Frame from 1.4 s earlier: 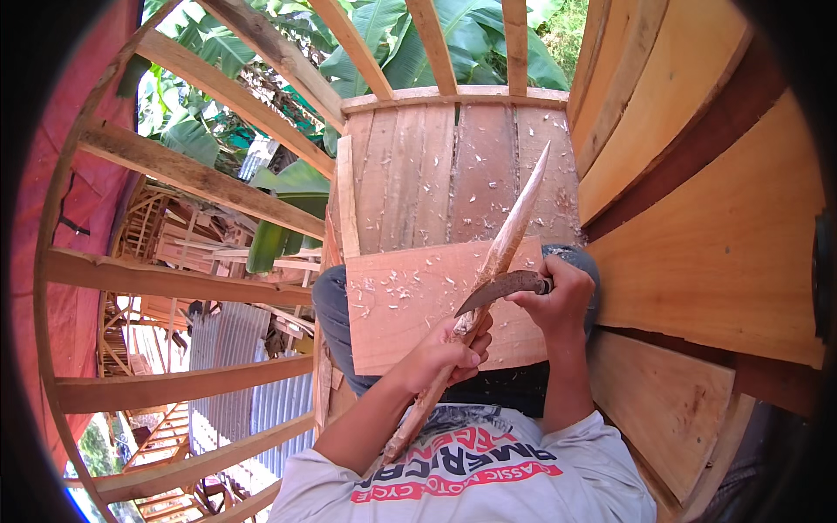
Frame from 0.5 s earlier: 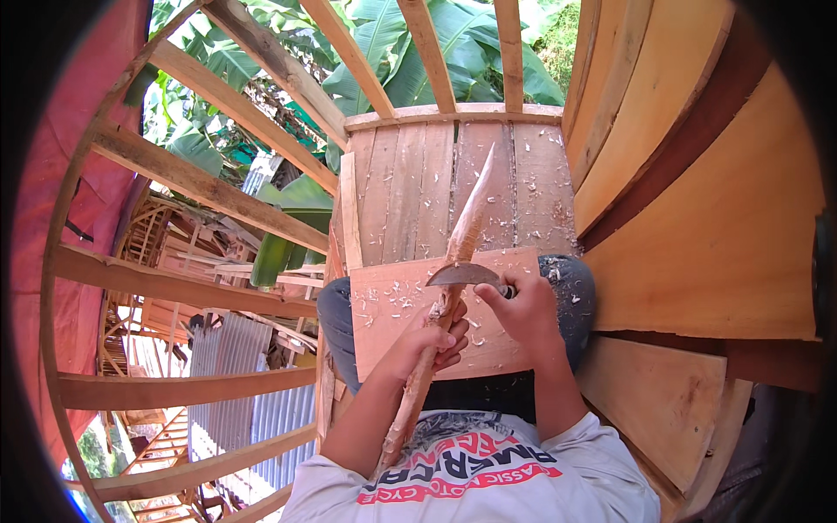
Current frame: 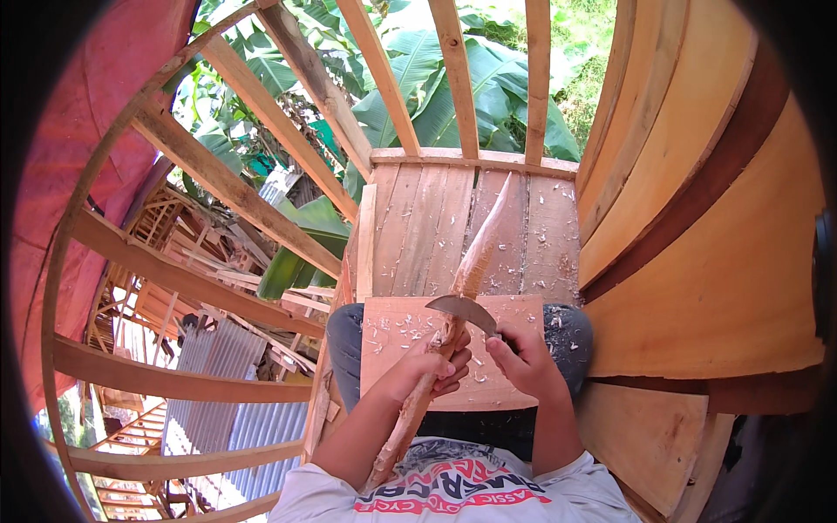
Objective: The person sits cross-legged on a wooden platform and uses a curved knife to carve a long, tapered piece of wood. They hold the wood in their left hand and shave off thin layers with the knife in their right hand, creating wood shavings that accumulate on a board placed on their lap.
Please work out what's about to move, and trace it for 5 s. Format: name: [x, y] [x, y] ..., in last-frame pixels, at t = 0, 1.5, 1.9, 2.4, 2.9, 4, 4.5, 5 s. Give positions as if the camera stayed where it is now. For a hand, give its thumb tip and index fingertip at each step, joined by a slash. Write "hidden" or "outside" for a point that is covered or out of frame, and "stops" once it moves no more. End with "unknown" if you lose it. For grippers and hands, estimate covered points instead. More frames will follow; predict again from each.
long tapered wood piece: [450, 332] [483, 321] [463, 344] [469, 348] [462, 340] [464, 339] [455, 338] [458, 335]
curved knife: [479, 316] [515, 286] [473, 329] [541, 284] [501, 316] [502, 306] [527, 297] [521, 302]
left hand: [453, 369]/[452, 352] [483, 382]/[487, 357] [466, 400]/[460, 374] [468, 408]/[461, 381] [461, 398]/[468, 372] [462, 396]/[464, 373] [466, 386]/[466, 365] [487, 363]/[455, 328]
right hand: [487, 342]/[490, 351] [519, 325]/[510, 326] [490, 367]/[480, 363] [539, 330]/[526, 331] [521, 345]/[500, 354] [518, 332]/[506, 336] [534, 331]/[519, 328] [503, 335]/[509, 356]

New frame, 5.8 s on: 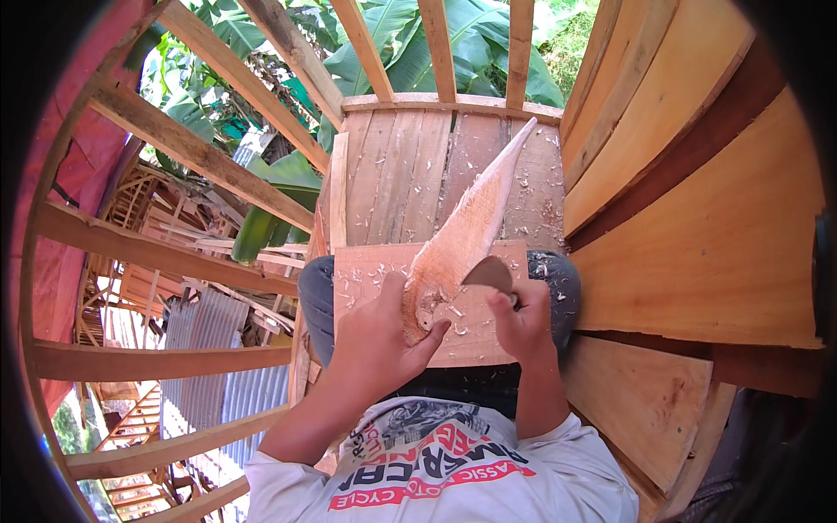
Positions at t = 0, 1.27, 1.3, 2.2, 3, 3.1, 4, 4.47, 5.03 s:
long tapered wood piece: [428, 294] [430, 312] [429, 313] [415, 301] [419, 297] [419, 297] [451, 332] [414, 302] [384, 301]
curved knife: [496, 275] [480, 292] [480, 291] [467, 290] [473, 283] [468, 287] [561, 223] [460, 291] [516, 242]
left hand: [446, 323]/[406, 286] [450, 337]/[426, 296] [451, 338]/[429, 297] [445, 326]/[419, 287] [445, 331]/[424, 291] [444, 330]/[422, 291] [449, 363]/[429, 333] [432, 332]/[401, 299] [406, 338]/[377, 312]
right hand: [482, 289]/[499, 310] [458, 303]/[490, 299] [459, 302]/[490, 298] [454, 304]/[473, 314] [462, 299]/[480, 308] [459, 301]/[477, 310] [553, 237]/[561, 276] [452, 307]/[472, 309] [506, 262]/[520, 291]

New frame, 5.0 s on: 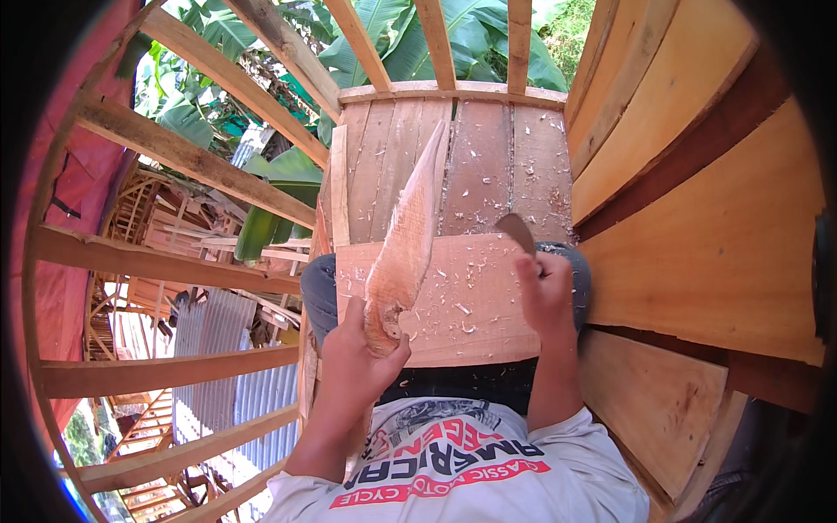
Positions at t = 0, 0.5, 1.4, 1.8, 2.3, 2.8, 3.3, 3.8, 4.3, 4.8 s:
long tapered wood piece: [386, 303] [412, 298] [414, 252] [443, 273] [439, 271] [316, 271] [350, 286] [344, 281] [336, 284] [375, 263]
curved knife: [522, 237] [472, 289] [518, 240] [502, 272] [496, 269] [549, 223] [563, 227] [554, 234] [559, 244] [504, 265]
left hand: [410, 341]/[379, 315] [431, 336]/[398, 301] [438, 301]/[409, 258] [462, 320]/[435, 281] [464, 315]/[436, 278] [340, 293]/[317, 279] [361, 313]/[344, 298] [358, 305]/[336, 292] [354, 307]/[335, 295] [394, 293]/[368, 270]
right hand: [512, 259]/[527, 287] [457, 301]/[486, 291] [513, 257]/[530, 284] [492, 284]/[508, 276] [488, 285]/[507, 291] [539, 244]/[547, 255] [550, 247]/[550, 265] [549, 253]/[546, 278] [554, 262]/[553, 288] [498, 278]/[512, 296]

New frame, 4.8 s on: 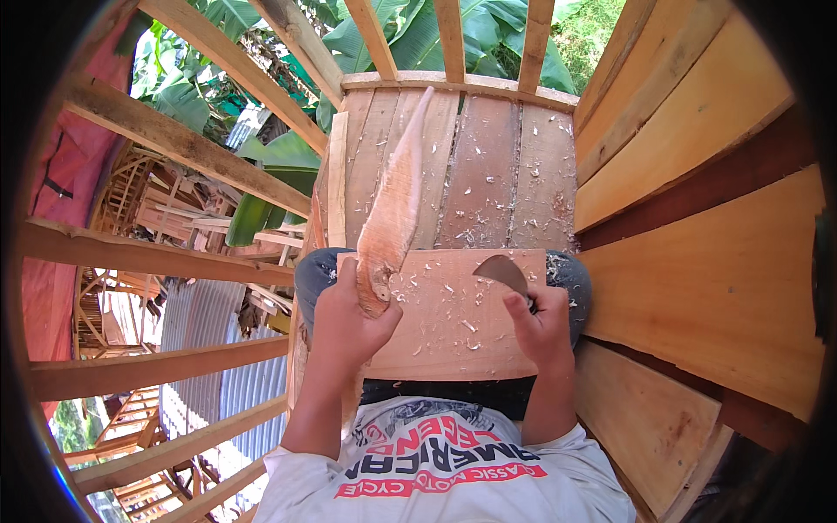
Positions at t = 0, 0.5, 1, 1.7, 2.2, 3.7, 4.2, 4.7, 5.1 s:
long tapered wood piece: [375, 265] [444, 317] [429, 292] [437, 288] [375, 319] [381, 321] [393, 305] [415, 287] [415, 296]
curved knife: [510, 276] [566, 251] [484, 291] [500, 294] [462, 306] [474, 278] [525, 250] [525, 278] [507, 295]
left hand: [394, 298]/[368, 273] [438, 354]/[420, 311] [430, 338]/[414, 299] [429, 338]/[412, 299] [371, 362]/[351, 330] [397, 361]/[374, 324] [402, 348]/[377, 306] [422, 336]/[394, 288] [422, 352]/[393, 297]
right hand: [504, 291]/[515, 307] [549, 270]/[550, 286] [489, 294]/[510, 303] [483, 309]/[514, 299] [448, 323]/[499, 312] [477, 289]/[498, 304] [524, 262]/[536, 281] [508, 291]/[519, 295] [503, 312]/[511, 311]

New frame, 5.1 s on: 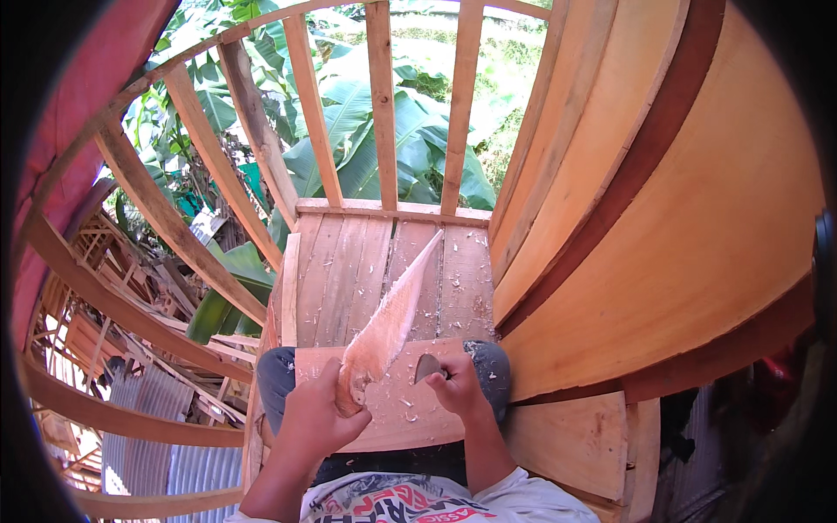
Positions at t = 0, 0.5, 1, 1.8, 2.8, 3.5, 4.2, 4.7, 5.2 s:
long tapered wood piece: [358, 369] [355, 371] [365, 385] [358, 394] [351, 401] [336, 391] [328, 391] [323, 393] [344, 420]
curved knife: [429, 366] [430, 370] [435, 345] [433, 368] [442, 316] [399, 356] [383, 376] [417, 364] [457, 304]
left hand: [367, 410]/[342, 371] [365, 413]/[344, 381] [361, 425]/[344, 394] [350, 427]/[342, 389] [342, 433]/[329, 398] [335, 428]/[321, 395] [326, 422]/[311, 397] [325, 426]/[309, 395] [341, 445]/[329, 408]
right hand: [425, 375]/[436, 382] [420, 379]/[427, 386] [432, 351]/[447, 360] [418, 375]/[443, 382] [429, 323]/[456, 341] [396, 353]/[428, 354] [376, 384]/[408, 377] [409, 366]/[439, 374] [439, 321]/[463, 345]

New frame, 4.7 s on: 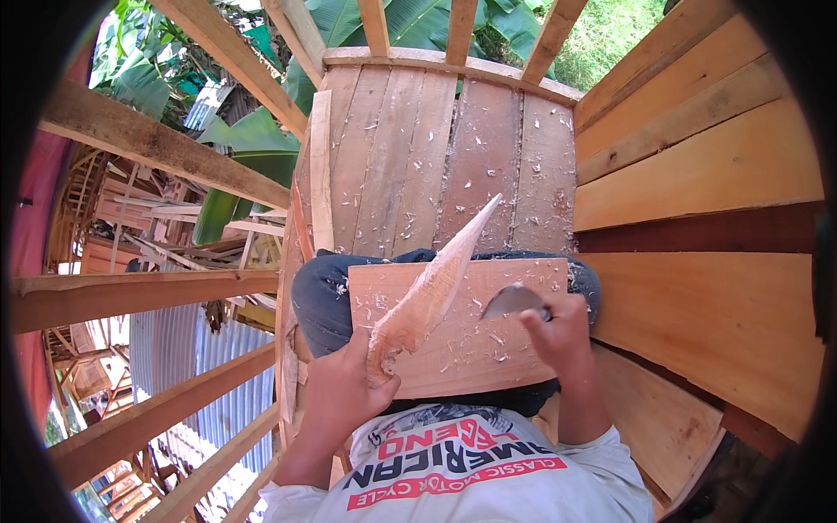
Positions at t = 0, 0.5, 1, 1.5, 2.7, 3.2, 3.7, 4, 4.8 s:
long tapered wood piece: [391, 335] [420, 369] [404, 357] [403, 342] [380, 341] [392, 351] [385, 343] [387, 335] [389, 316]
curved knife: [519, 299] [578, 226] [511, 270] [470, 331] [537, 275] [491, 287] [455, 321] [459, 307] [445, 316]
left hand: [396, 380]/[372, 340] [417, 403]/[401, 356] [410, 395]/[393, 351] [413, 383]/[394, 334] [399, 379]/[381, 346] [391, 391]/[380, 354] [386, 378]/[370, 344] [389, 377]/[371, 335] [395, 357]/[381, 320]
right hand: [514, 307]/[540, 312] [560, 249]/[571, 277] [506, 286]/[534, 294] [463, 348]/[504, 330] [534, 288]/[549, 304] [488, 300]/[530, 295] [465, 331]/[501, 330] [458, 325]/[502, 316] [451, 333]/[488, 324]

